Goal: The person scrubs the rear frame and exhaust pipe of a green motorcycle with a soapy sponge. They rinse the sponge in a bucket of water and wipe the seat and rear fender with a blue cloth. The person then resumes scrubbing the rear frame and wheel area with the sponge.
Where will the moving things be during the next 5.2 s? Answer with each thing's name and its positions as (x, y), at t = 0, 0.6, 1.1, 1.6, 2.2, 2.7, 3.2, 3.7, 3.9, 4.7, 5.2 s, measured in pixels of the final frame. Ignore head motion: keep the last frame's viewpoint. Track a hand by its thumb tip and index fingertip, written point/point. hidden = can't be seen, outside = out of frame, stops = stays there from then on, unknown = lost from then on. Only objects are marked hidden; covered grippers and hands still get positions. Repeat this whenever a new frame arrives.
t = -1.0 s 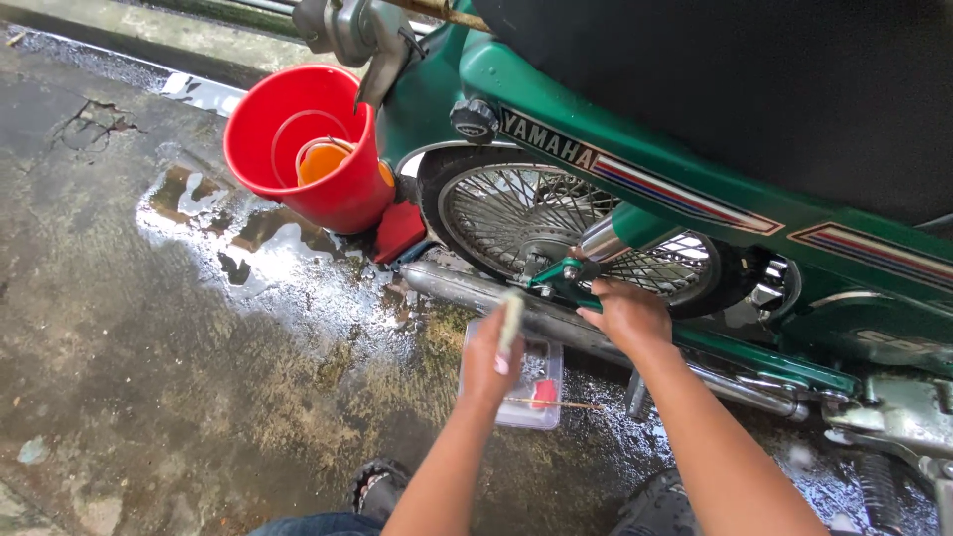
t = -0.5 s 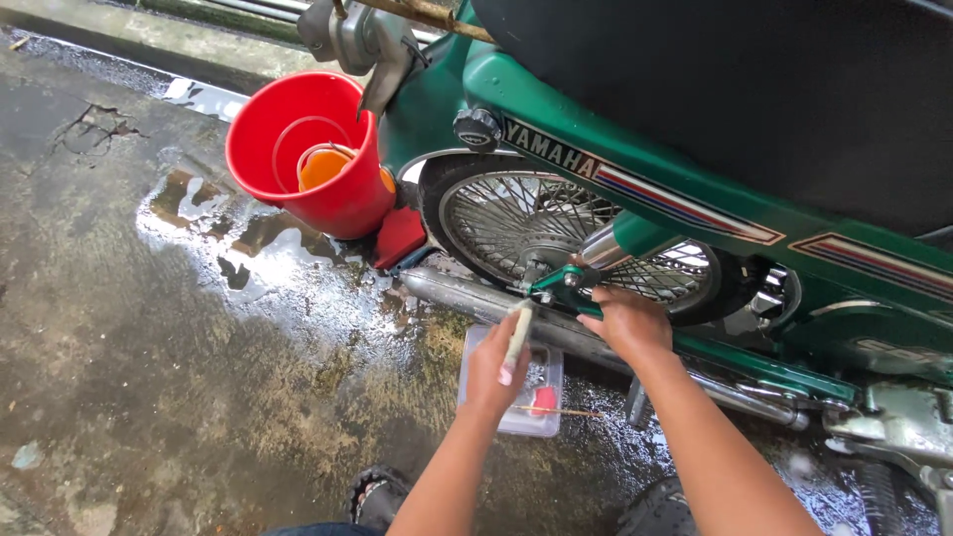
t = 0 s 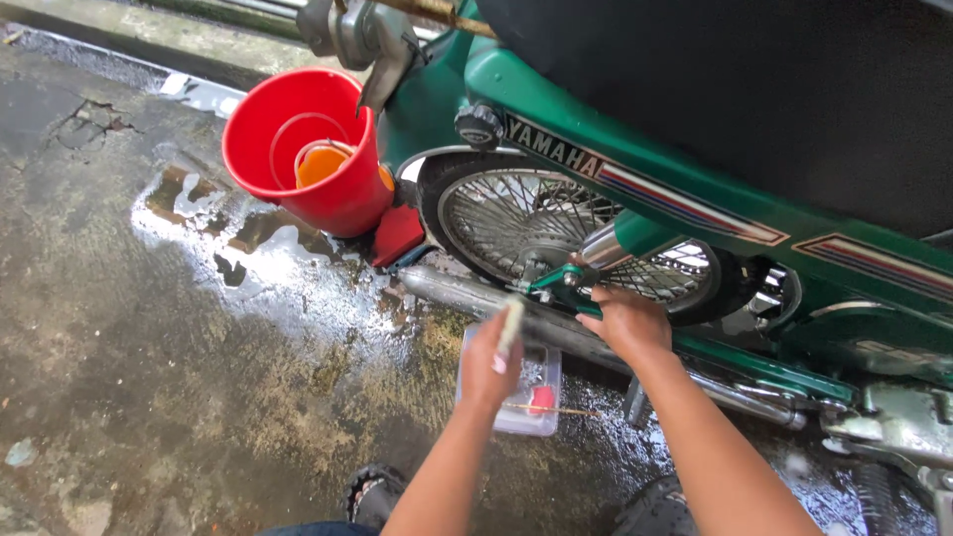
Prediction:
cream scrub brush with pink tip: (508, 333) (493, 328) (504, 336) (512, 339) (487, 326) (489, 326) (488, 329) (504, 338) (480, 323) (537, 348) (538, 354)
left hand: (515, 341)/(509, 307) (521, 343)/(515, 308) (514, 344)/(505, 309) (518, 344)/(512, 310) (500, 334)/(492, 304) (501, 333)/(493, 302) (500, 337)/(492, 307) (510, 341)/(505, 308) (492, 332)/(484, 302) (541, 355)/(534, 322) (548, 358)/(541, 323)

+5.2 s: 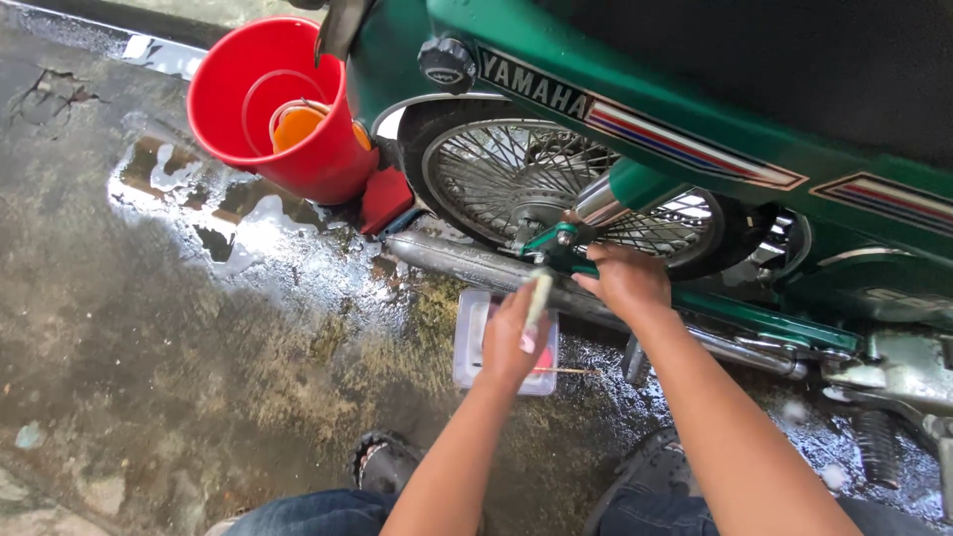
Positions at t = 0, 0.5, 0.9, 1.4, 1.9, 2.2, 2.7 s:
cream scrub brush with pink tip: (535, 311) (524, 300) (525, 305) (516, 298) (485, 280) (518, 299) (501, 298)
left hand: (546, 315)/(538, 280) (531, 308)/(524, 274) (533, 314)/(525, 276) (524, 307)/(512, 270) (499, 292)/(490, 260) (524, 310)/(516, 270) (506, 303)/(499, 267)

